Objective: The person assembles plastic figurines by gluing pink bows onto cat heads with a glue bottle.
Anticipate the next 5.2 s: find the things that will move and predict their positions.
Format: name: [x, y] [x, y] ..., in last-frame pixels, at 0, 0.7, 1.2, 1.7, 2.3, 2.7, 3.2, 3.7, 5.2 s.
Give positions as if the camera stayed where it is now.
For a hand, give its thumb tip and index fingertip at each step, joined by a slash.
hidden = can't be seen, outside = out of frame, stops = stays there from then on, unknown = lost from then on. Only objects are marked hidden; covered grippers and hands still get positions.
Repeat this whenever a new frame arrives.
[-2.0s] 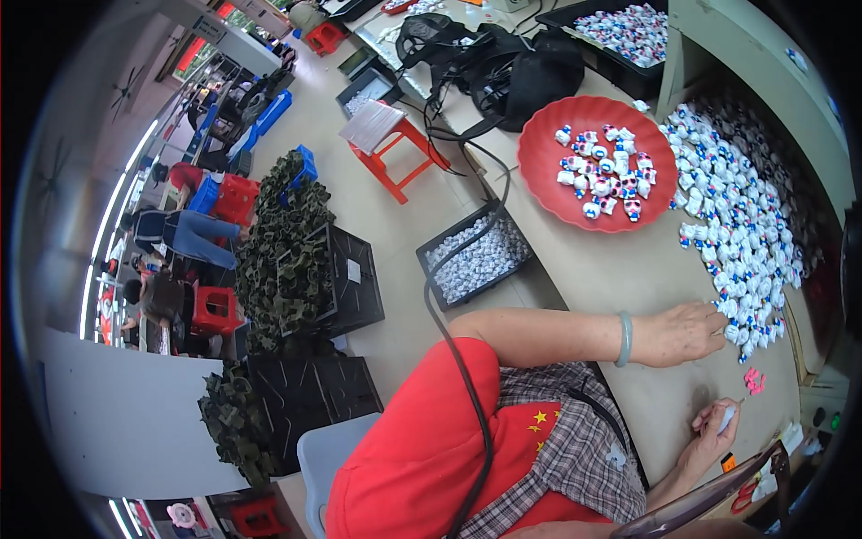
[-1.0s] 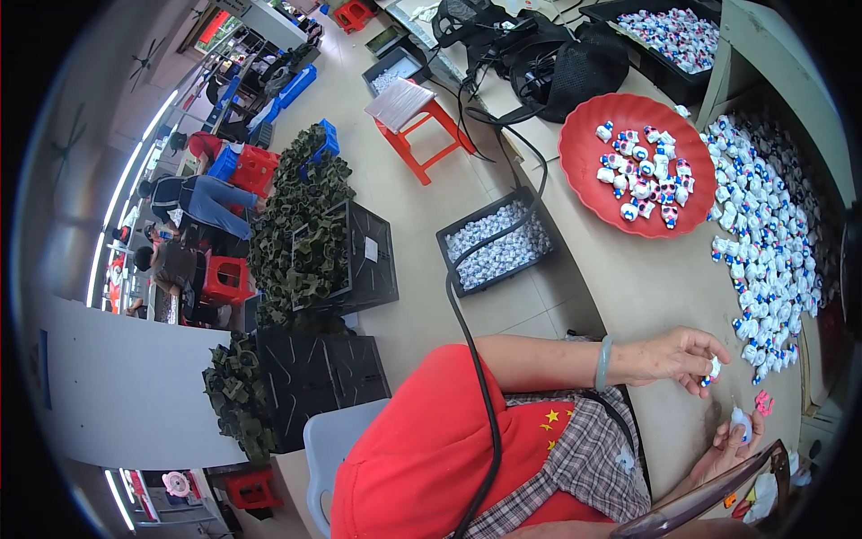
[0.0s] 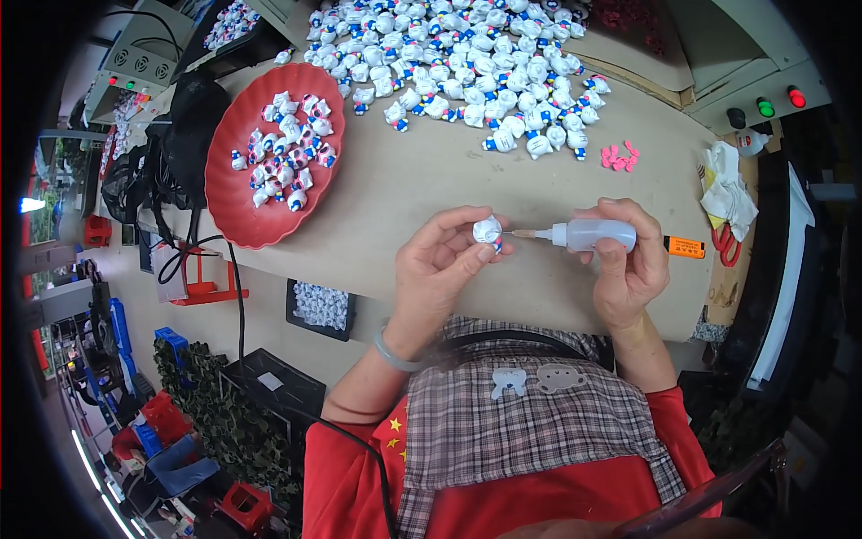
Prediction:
small translucent glue bottle: [593, 236] [582, 236] [583, 233] [583, 233] [590, 229] [590, 228] [585, 228] [647, 195] [632, 185]
white and blue cat figurine: [489, 233] [488, 229] [488, 229] [486, 226] [489, 223] [493, 226] [489, 221] [495, 224] [523, 226]
left hand: [490, 246]/[487, 209] [487, 240]/[485, 207] [489, 241]/[488, 208] [489, 238]/[487, 205] [490, 236]/[492, 200] [494, 236]/[497, 202] [488, 233]/[492, 198] [495, 238]/[501, 203] [519, 236]/[528, 206]
right hand: [602, 240]/[605, 199] [581, 241]/[593, 202] [581, 237]/[596, 201] [581, 240]/[596, 201] [598, 235]/[601, 195] [592, 232]/[599, 194] [588, 231]/[595, 196] [636, 194]/[646, 171] [624, 179]/[626, 171]

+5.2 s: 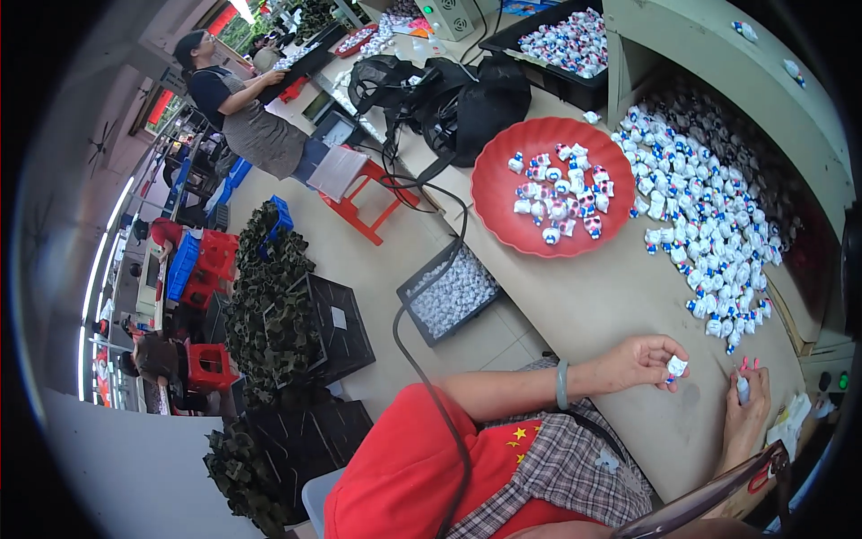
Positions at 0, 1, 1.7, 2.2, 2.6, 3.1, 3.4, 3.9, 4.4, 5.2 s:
small translucent glue bottle: [742, 389] [733, 394] [737, 393] [737, 393] [741, 393] [733, 393] [733, 399] [720, 395] [710, 392] [698, 397]
tiny pink plastic bow: hidden [709, 378] [713, 378] [714, 376] [720, 375] [708, 377] [706, 384] [686, 379] [681, 377] [675, 381]
right hand: [741, 382]/[745, 377] [715, 379]/[718, 377] [720, 379]/[723, 377] [720, 380]/[724, 377] [725, 380]/[727, 377] [713, 383]/[719, 377] [712, 388]/[717, 380] [698, 384]/[706, 380] [689, 382]/[698, 380] [683, 382]/[695, 380]

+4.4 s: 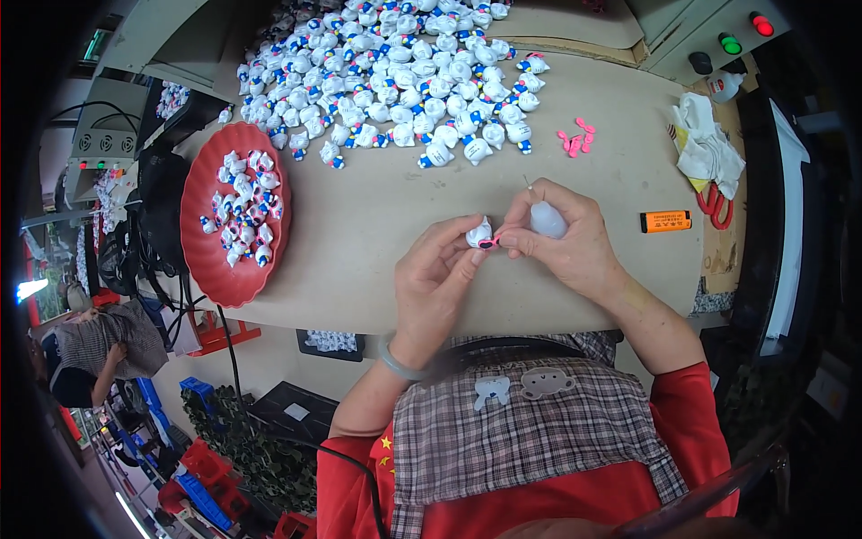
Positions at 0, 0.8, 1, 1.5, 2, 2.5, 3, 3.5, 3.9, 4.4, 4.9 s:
small translucent glue bottle: [545, 218] [536, 236] [533, 234] [538, 224] [552, 211] [557, 218] [546, 217] [549, 222] [537, 220] [564, 197] [567, 213]
white and blue cat figurine: [480, 236] [482, 243] [482, 243] [479, 246] [456, 246] [320, 233] hidden hidden hidden hidden hidden
white and blue cat figurine: [331, 154] [331, 154] [331, 154] [331, 154] [331, 154] [331, 154] [333, 160] [354, 177] [429, 226] [469, 237] [467, 235]
left hand: [481, 252]/[476, 216] [485, 255]/[484, 232] [484, 254]/[481, 232] [473, 258]/[478, 226] [443, 249]/[461, 227] [335, 239]/[323, 212] [333, 175]/[332, 148] [362, 179]/[340, 160] [431, 224]/[424, 195] [459, 244]/[465, 216] [465, 247]/[466, 209]
right hand: [505, 236]/[515, 223] [500, 241]/[514, 224] [496, 244]/[510, 225] [501, 244]/[508, 225] [514, 225]/[518, 221] [520, 229]/[524, 227] [508, 232]/[513, 227] [513, 237]/[515, 228] [534, 218]/[522, 193] [549, 201]/[553, 168] [578, 207]/[570, 170]

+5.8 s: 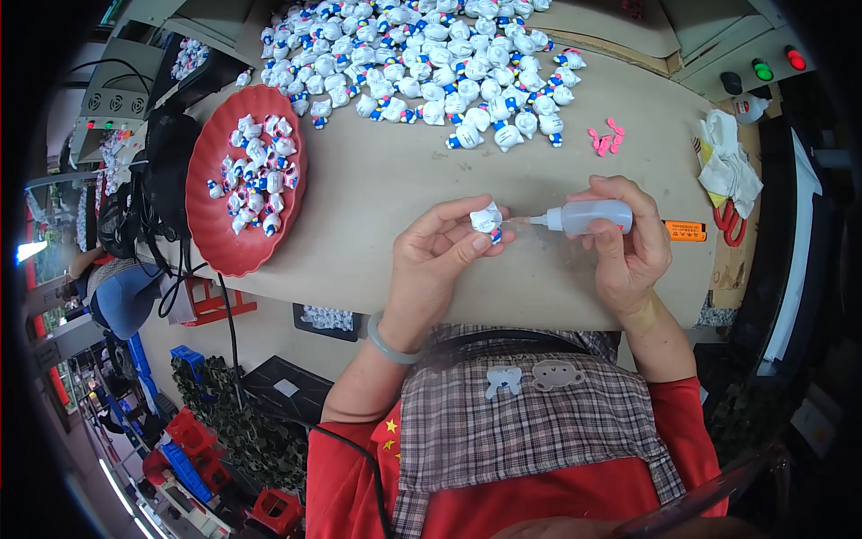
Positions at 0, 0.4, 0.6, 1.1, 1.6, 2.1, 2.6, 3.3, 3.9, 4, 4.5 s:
small translucent glue bottle: [590, 217] [591, 220] [588, 220] [584, 221] [581, 219] [583, 217] [576, 219] [584, 216] [581, 217] [580, 216] [665, 153]
right hand: [592, 222]/[597, 179] [585, 226]/[598, 181] [585, 228]/[598, 183] [576, 228]/[590, 186] [572, 228]/[588, 183] [575, 224]/[591, 182] [569, 226]/[583, 183] [579, 220]/[593, 179] [578, 222]/[587, 179] [577, 219]/[586, 178] [651, 158]/[658, 134]

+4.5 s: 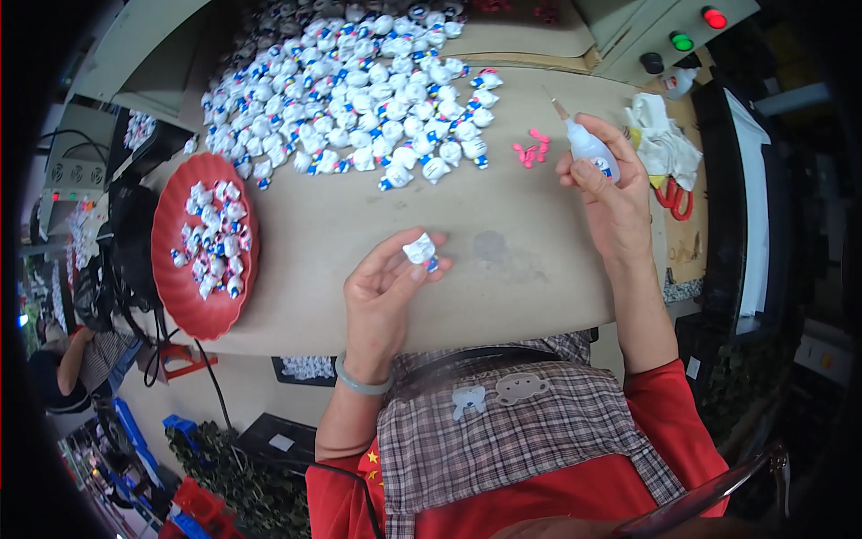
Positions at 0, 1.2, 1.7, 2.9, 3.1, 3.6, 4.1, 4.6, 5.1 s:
small translucent glue bottle: [591, 151] [542, 235] [527, 245] [525, 254] [518, 253] [513, 258] [510, 266] [507, 265] [531, 244]
white and blue cat figurine: [422, 251] [438, 260] [444, 263] [452, 261] [457, 262] [458, 265] [454, 268] stops
tiny pink plastic bow: hidden [489, 247] [471, 262] [471, 275] [465, 273] [462, 273] [460, 277] stops
left hand: [424, 266]/[420, 228] [434, 272]/[440, 232] [445, 277]/[447, 236] [451, 277]/[448, 239] [459, 281]/[453, 241] [460, 282]/[457, 246] [458, 281]/[453, 256] [454, 282]/[451, 257] [452, 285]/[455, 256]
right hand: [577, 160]/[583, 135] [497, 247]/[499, 237] [483, 256]/[484, 247] [489, 273]/[495, 267] [478, 276]/[486, 269] [475, 271]/[485, 265] [470, 271]/[488, 268] [466, 275]/[484, 272] [504, 256]/[501, 264]

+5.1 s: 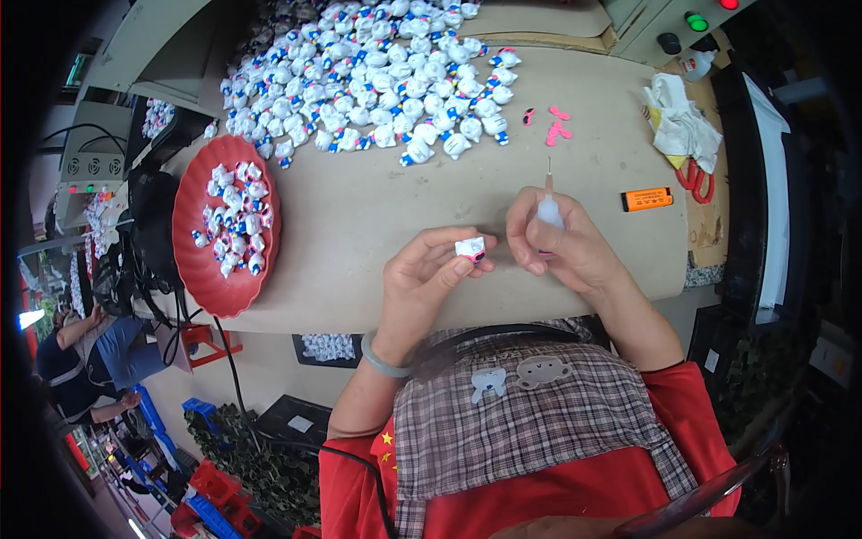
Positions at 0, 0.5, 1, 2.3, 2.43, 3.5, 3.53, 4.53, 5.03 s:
small translucent glue bottle: [548, 218] [551, 215] [553, 210] [678, 130] [679, 125] [680, 170] [671, 172] [563, 187] [554, 213]
white and blue cat figurine: [470, 249] [460, 249] [454, 243] [457, 236] [440, 236] hidden hidden hidden hidden
white and blue cat figurine: [418, 152] [418, 152] [418, 152] [418, 152] [418, 152] [418, 152] [411, 153] [442, 229] [452, 232]
left hand: [470, 260]/[473, 231] [464, 256]/[466, 233] [455, 250]/[461, 221] [452, 241]/[463, 214] [440, 244]/[448, 218] [393, 180]/[393, 153] [403, 176]/[401, 151] [433, 237]/[442, 207] [454, 245]/[450, 209]
right hand: [521, 230]/[518, 239] [551, 189]/[538, 223] [557, 184]/[546, 221] [666, 125]/[676, 115] [666, 122]/[674, 113] [656, 152]/[659, 135] [642, 156]/[645, 138] [556, 190]/[553, 160] [553, 213]/[554, 166]

